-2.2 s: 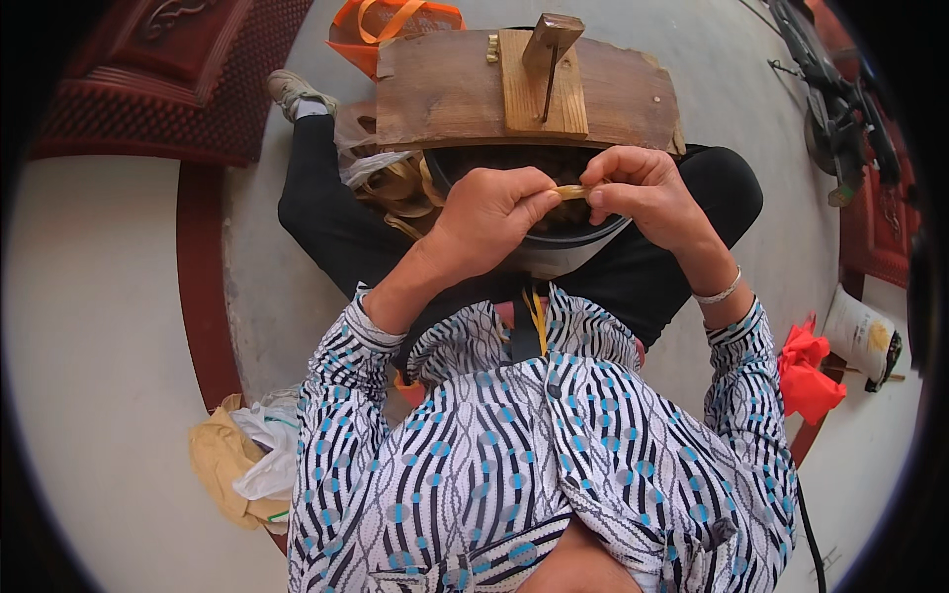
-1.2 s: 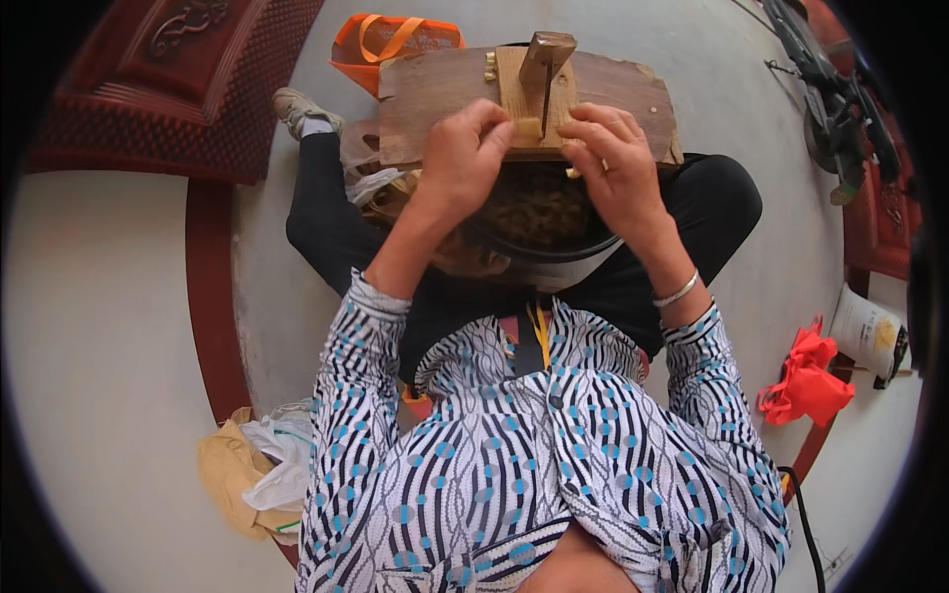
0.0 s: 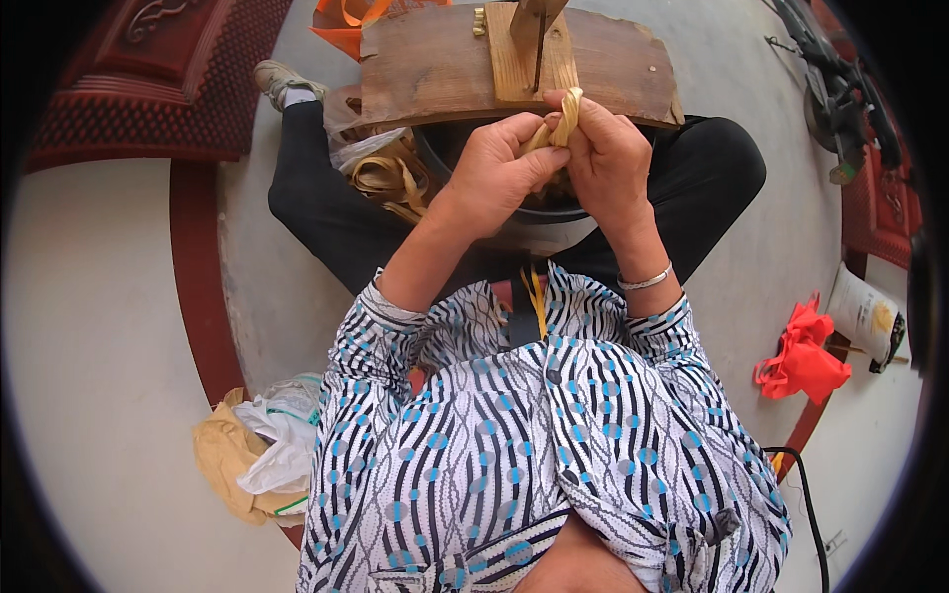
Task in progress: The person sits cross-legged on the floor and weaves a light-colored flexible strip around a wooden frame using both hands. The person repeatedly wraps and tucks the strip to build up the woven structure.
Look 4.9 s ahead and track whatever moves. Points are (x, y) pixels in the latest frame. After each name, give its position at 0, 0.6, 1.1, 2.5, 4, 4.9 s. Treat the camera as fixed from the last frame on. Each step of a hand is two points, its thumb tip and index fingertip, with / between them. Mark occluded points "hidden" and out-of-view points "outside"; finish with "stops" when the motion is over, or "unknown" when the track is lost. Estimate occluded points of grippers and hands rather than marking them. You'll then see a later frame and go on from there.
long pale yellow flexible strip: (564, 123) (552, 161) (547, 146) (539, 177) (547, 164) (605, 114)
left hand: (564, 151)/(570, 136) (532, 168)/(539, 138) (551, 158)/(538, 141) (527, 177)/(520, 186) (548, 139)/(555, 149) (605, 154)/(609, 113)
right hand: (560, 120)/(558, 107) (547, 153)/(522, 164) (548, 163)/(541, 152) (539, 188)/(531, 170) (525, 101)/(548, 101) (598, 99)/(585, 75)

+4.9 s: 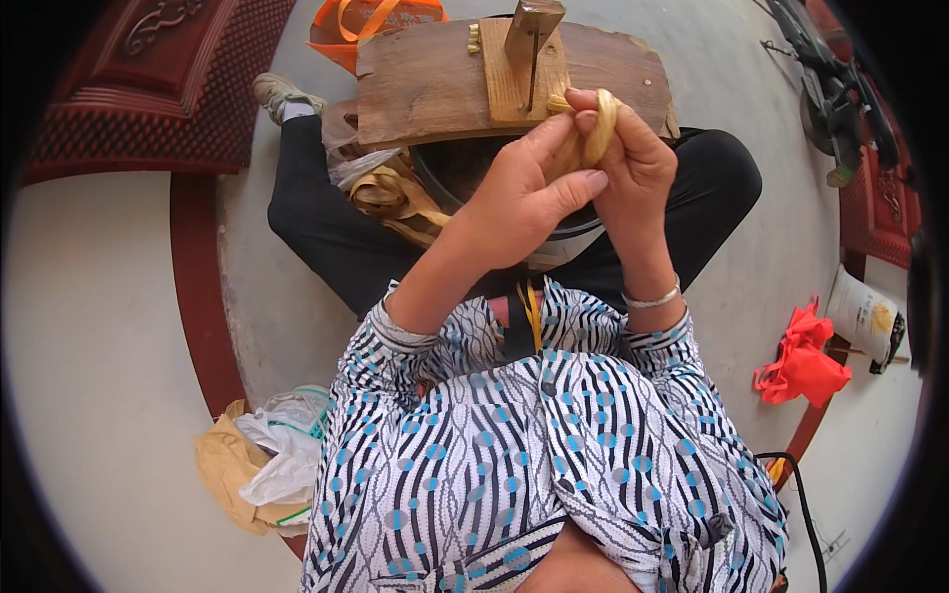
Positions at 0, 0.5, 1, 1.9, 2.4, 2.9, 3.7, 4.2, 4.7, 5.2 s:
long pale yellow flexible strip: (599, 130) (560, 174) (554, 162) (532, 177) (525, 197) (538, 95) (496, 94) (550, 194) (698, 149) (571, 157)
small pale yellow knotted piece: (559, 104) (559, 104) (559, 104) (559, 104) (559, 104) (559, 104) (567, 145) hidden hidden hidden
left hand: (600, 172)/(603, 129) (536, 183)/(546, 158) (555, 180)/(550, 149) (515, 189)/(516, 177) (520, 200)/(513, 202) (508, 94)/(518, 96) (481, 92)/(477, 93) (525, 193)/(512, 190) (663, 195)/(679, 152) (543, 180)/(552, 156)
right hand: (592, 116)/(579, 92) (551, 168)/(534, 180) (547, 171)/(536, 163) (540, 184)/(530, 159) (536, 209)/(541, 197) (578, 88)/(564, 85) (574, 119)/(574, 101) (546, 149)/(566, 155) (716, 186)/(676, 137) (564, 150)/(574, 155)

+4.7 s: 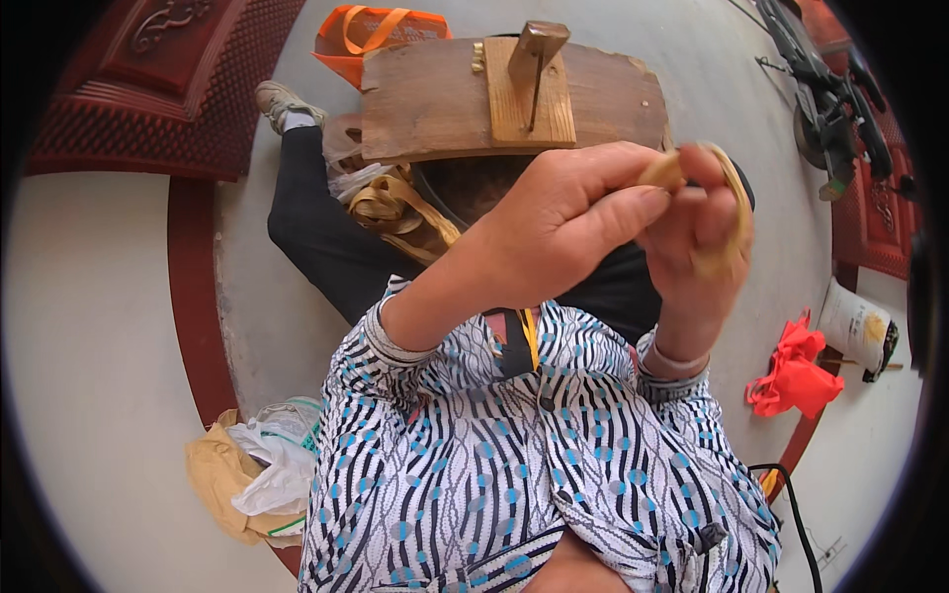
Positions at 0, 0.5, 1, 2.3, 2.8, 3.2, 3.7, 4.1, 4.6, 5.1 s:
long pale yellow flexible strip: (697, 170) (572, 176) (563, 204) (553, 193) (531, 91) (532, 149) (572, 303) (596, 163) (555, 208) (553, 205)
small pale yellow knotted piece: hidden hidden hidden hidden hidden (551, 139) (579, 133) stops
left hand: (663, 215)/(679, 173) (544, 199)/(553, 176) (563, 225)/(564, 184) (530, 198)/(533, 197) (508, 81)/(510, 85) (534, 123)/(537, 147) (574, 202)/(560, 192) (601, 198)/(600, 158) (534, 220)/(543, 191) (556, 222)/(554, 192)
right hand: (714, 206)/(676, 158) (564, 169)/(574, 175) (560, 202)/(541, 192) (580, 194)/(569, 189) (563, 93)/(555, 90) (542, 140)/(551, 128) (551, 320)/(549, 308) (589, 154)/(578, 128) (548, 199)/(527, 202) (549, 203)/(528, 207)

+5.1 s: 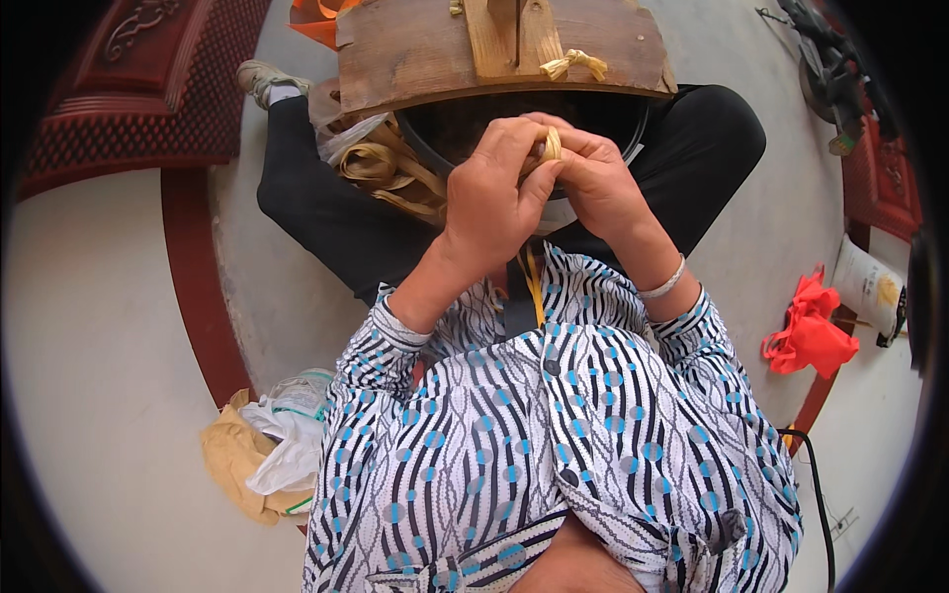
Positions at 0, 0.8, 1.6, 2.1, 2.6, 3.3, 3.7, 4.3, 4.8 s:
long pale yellow flexible strip: (550, 144) (528, 138) (545, 107) (516, 31) (548, 140) (596, 95) (558, 131) (553, 130) (545, 146)
left hand: (554, 161)/(549, 130) (504, 156)/(499, 148) (523, 107)/(531, 111) (488, 22)/(491, 28) (552, 100)/(569, 116) (601, 146)/(602, 99) (538, 147)/(542, 125) (551, 144)/(540, 120) (530, 179)/(534, 169)
right hand: (546, 143)/(523, 148) (555, 135)/(554, 122) (573, 108)/(563, 97) (548, 32)/(543, 28) (527, 71)/(543, 65) (577, 87)/(562, 59) (553, 132)/(549, 129) (547, 141)/(537, 133) (595, 93)/(579, 79)

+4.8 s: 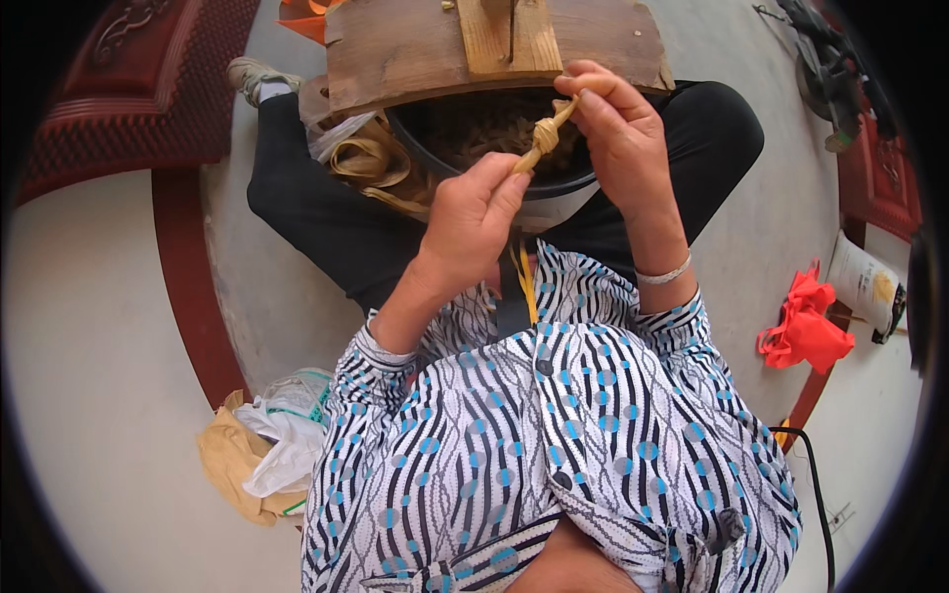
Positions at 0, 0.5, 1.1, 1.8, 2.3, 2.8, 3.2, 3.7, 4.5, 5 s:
long pale yellow flexible strip: (540, 142) (541, 172) (541, 142) (468, 33) (514, 141) (576, 90) (543, 133) (536, 144) (524, 146) (534, 174)
left hand: (524, 176)/(528, 166) (509, 184)/(512, 182) (523, 134)/(530, 154) (458, 28)/(454, 36) (518, 91)/(500, 109) (580, 136)/(585, 100) (510, 154)/(519, 126) (536, 159)/(536, 126) (501, 166)/(495, 154) (519, 180)/(517, 174)
right hand: (591, 89)/(575, 74) (571, 185)/(591, 176) (572, 138)/(567, 129) (566, 53)/(562, 41) (519, 132)/(529, 140) (564, 86)/(547, 57) (536, 137)/(534, 140) (532, 154)/(513, 140) (546, 157)/(547, 140) (546, 186)/(555, 169)

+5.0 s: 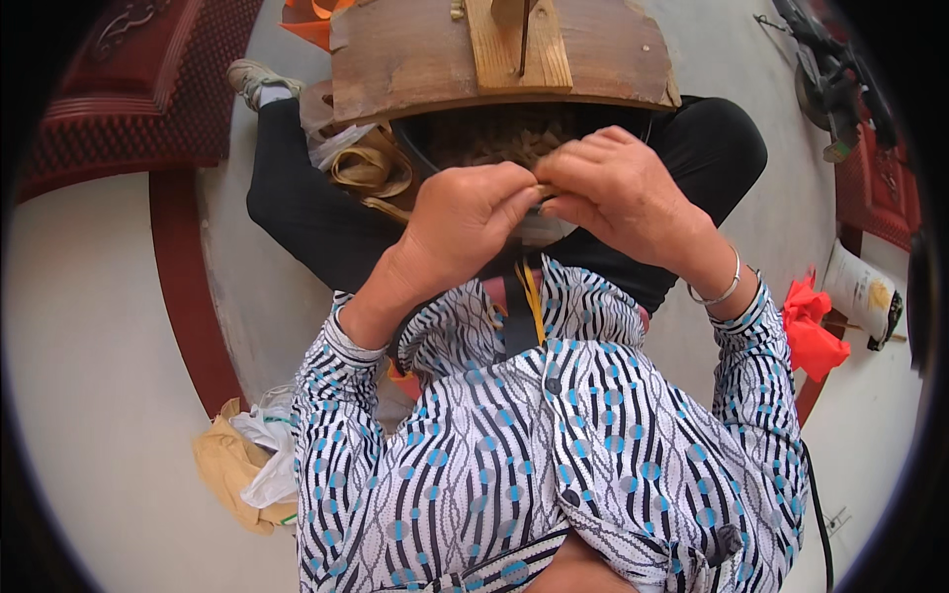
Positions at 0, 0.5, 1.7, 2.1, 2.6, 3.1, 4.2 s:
long pale yellow flexible strip: (543, 188) (535, 61) (556, 128) (550, 204) (553, 119) (548, 172) (522, 177)
left hand: (528, 194)/(525, 188) (497, 64)/(506, 67) (540, 132)/(558, 154) (515, 131)/(532, 163) (548, 150)/(563, 136) (528, 185)/(536, 149) (502, 196)/(496, 187)
right hand: (555, 201)/(564, 185) (593, 51)/(581, 51) (532, 74)/(572, 89) (542, 215)/(506, 219) (551, 107)/(537, 94) (539, 167)/(523, 178) (556, 177)/(549, 128)

